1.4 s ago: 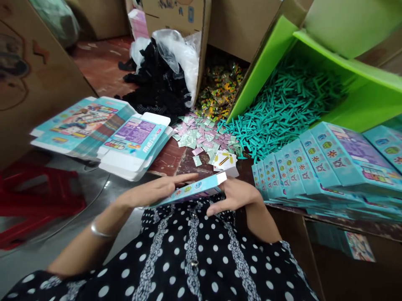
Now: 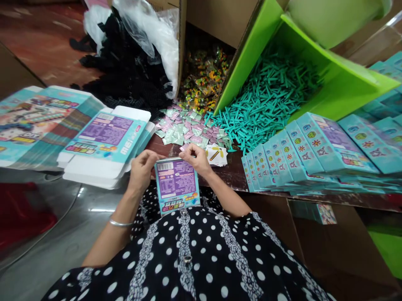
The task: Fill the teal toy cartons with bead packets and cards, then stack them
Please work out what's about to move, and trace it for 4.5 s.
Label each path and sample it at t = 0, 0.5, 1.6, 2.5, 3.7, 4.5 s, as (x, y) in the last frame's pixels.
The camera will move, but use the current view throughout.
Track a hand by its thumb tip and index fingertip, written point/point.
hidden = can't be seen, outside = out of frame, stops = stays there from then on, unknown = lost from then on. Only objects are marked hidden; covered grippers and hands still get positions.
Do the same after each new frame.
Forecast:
teal toy carton: (177, 182) (177, 183) (163, 155) (161, 194) (152, 196) (150, 199)
white picture card: hidden hidden hidden (213, 156) (215, 153) (182, 151)
left hand: (159, 153)/(157, 159) (166, 157)/(170, 156) unknown
right hand: (177, 154)/(188, 155) (175, 156)/(173, 163) (185, 168)/(185, 138) (216, 168)/(215, 155) (220, 157)/(217, 147) (183, 169)/(184, 163)

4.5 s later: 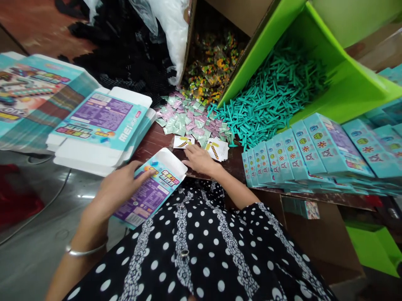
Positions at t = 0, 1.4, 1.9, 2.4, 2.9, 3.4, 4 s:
teal toy carton: (150, 190) (165, 167) (166, 162) (168, 162) (169, 162) (177, 160) (177, 155)
teal plastic stick: hidden hidden (233, 105) (170, 79) (188, 75) (200, 108) hidden
black pegboard piece: hidden hidden hidden hidden (172, 76) (179, 125) (175, 126)
left hand: (154, 170)/(144, 168) (165, 149)/(159, 154) (167, 144)/(162, 152) (165, 143)/(163, 150) (164, 143)/(163, 149) (170, 143)/(168, 147) (166, 147)/(160, 142)
right hand: (183, 162)/(184, 155) (235, 140)/(235, 139) (229, 110)/(228, 109) (167, 88)/(168, 87) (179, 86)/(183, 91) (184, 119)/(192, 125) (202, 92)/(204, 99)

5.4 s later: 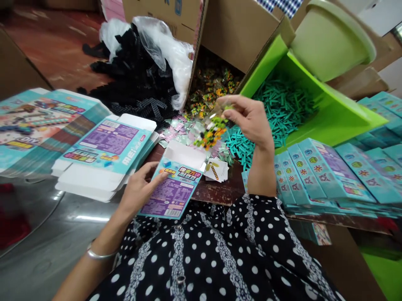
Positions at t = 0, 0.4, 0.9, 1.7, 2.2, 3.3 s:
teal toy carton: (173, 186) (177, 192) (176, 186) (184, 188) (184, 193) (188, 205)
colourful bead packet: (212, 131) (195, 162) (178, 154) hidden hidden hidden
left hand: (169, 171)/(166, 166) (176, 175)/(174, 168) (169, 171)/(164, 164) (176, 175)/(168, 156) (171, 178)/(164, 159) (179, 174)/(170, 177)
right hand: (217, 112)/(213, 107) (184, 155)/(186, 147) (192, 161)/(199, 166) (186, 152)/(184, 155) (207, 166)/(204, 158) (201, 178)/(205, 180)

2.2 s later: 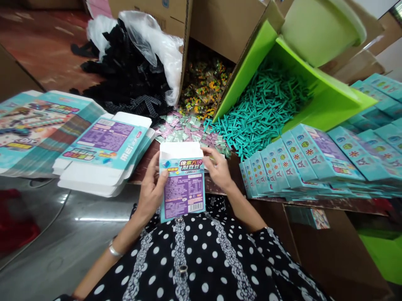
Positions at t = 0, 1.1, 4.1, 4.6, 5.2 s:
teal toy carton: (183, 184) (186, 195) (333, 142) stops
teal toy carton: (104, 140) (104, 140) hidden (155, 207) (172, 203)
left hand: (168, 169)/(161, 152) (176, 165)/(168, 169) unknown
right hand: (202, 156)/(200, 149) (197, 168)/(202, 170) (244, 172)/(240, 156) (197, 165)/(196, 160) (197, 228)/(187, 208)

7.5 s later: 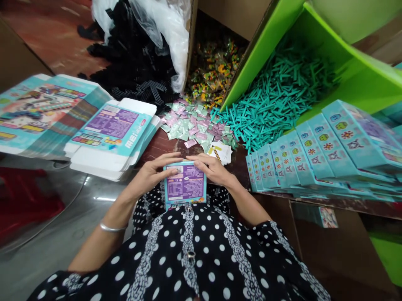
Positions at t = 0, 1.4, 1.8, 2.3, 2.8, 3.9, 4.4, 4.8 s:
teal toy carton: (185, 182) (160, 189) (160, 188) (159, 187) (158, 188) (168, 171) stops
white picture card: (219, 152) (217, 154) (218, 154) (204, 144) (190, 134) hidden hidden hidden
teal plastic stick: hidden hidden hidden hidden hidden hidden (231, 109) (175, 94)
left hand: (179, 171)/(183, 161) (169, 172)/(167, 170) (169, 171)/(165, 173) (170, 167)/(166, 172) (169, 168)/(164, 173) (166, 150)/(165, 157) (167, 149)/(169, 156) (167, 148)/(169, 155)
right hand: (193, 163)/(184, 160) (217, 164)/(219, 154) (219, 162)/(220, 157) (202, 137)/(196, 138) (189, 141)/(188, 143) (238, 124)/(233, 123) (230, 111)/(230, 109) (165, 95)/(171, 98)

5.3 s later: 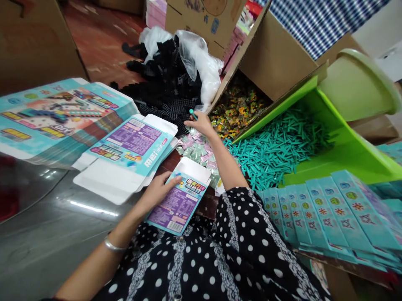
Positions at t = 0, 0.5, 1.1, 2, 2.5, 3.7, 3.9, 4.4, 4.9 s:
teal toy carton: (180, 199) (182, 200) (187, 198) (187, 193) (186, 192) (196, 197) (196, 213) (200, 226) (201, 221)
teal plastic stick: (193, 114) (213, 169) hidden hidden hidden hidden hidden hidden hidden
black pegboard piece: (180, 120) (196, 169) (201, 171) hidden hidden hidden hidden hidden hidden
colourful bead packet: hidden hidden hidden (215, 126) (213, 140) hidden hidden hidden hidden
left hand: (183, 176)/(179, 182) (186, 179)/(183, 181) (189, 176)/(185, 178) (187, 173)/(183, 178) (188, 174)/(184, 177) (188, 180)/(179, 159) (188, 185)/(186, 175) (197, 186)/(186, 188) (204, 188)/(201, 188)
right hand: (184, 123)/(190, 122) (215, 176)/(219, 174) (199, 168)/(193, 170) (214, 131)/(215, 120) (216, 134)/(222, 137) (235, 164)/(226, 161) (219, 193)/(215, 178) (224, 198)/(225, 195) (214, 193)/(203, 188)

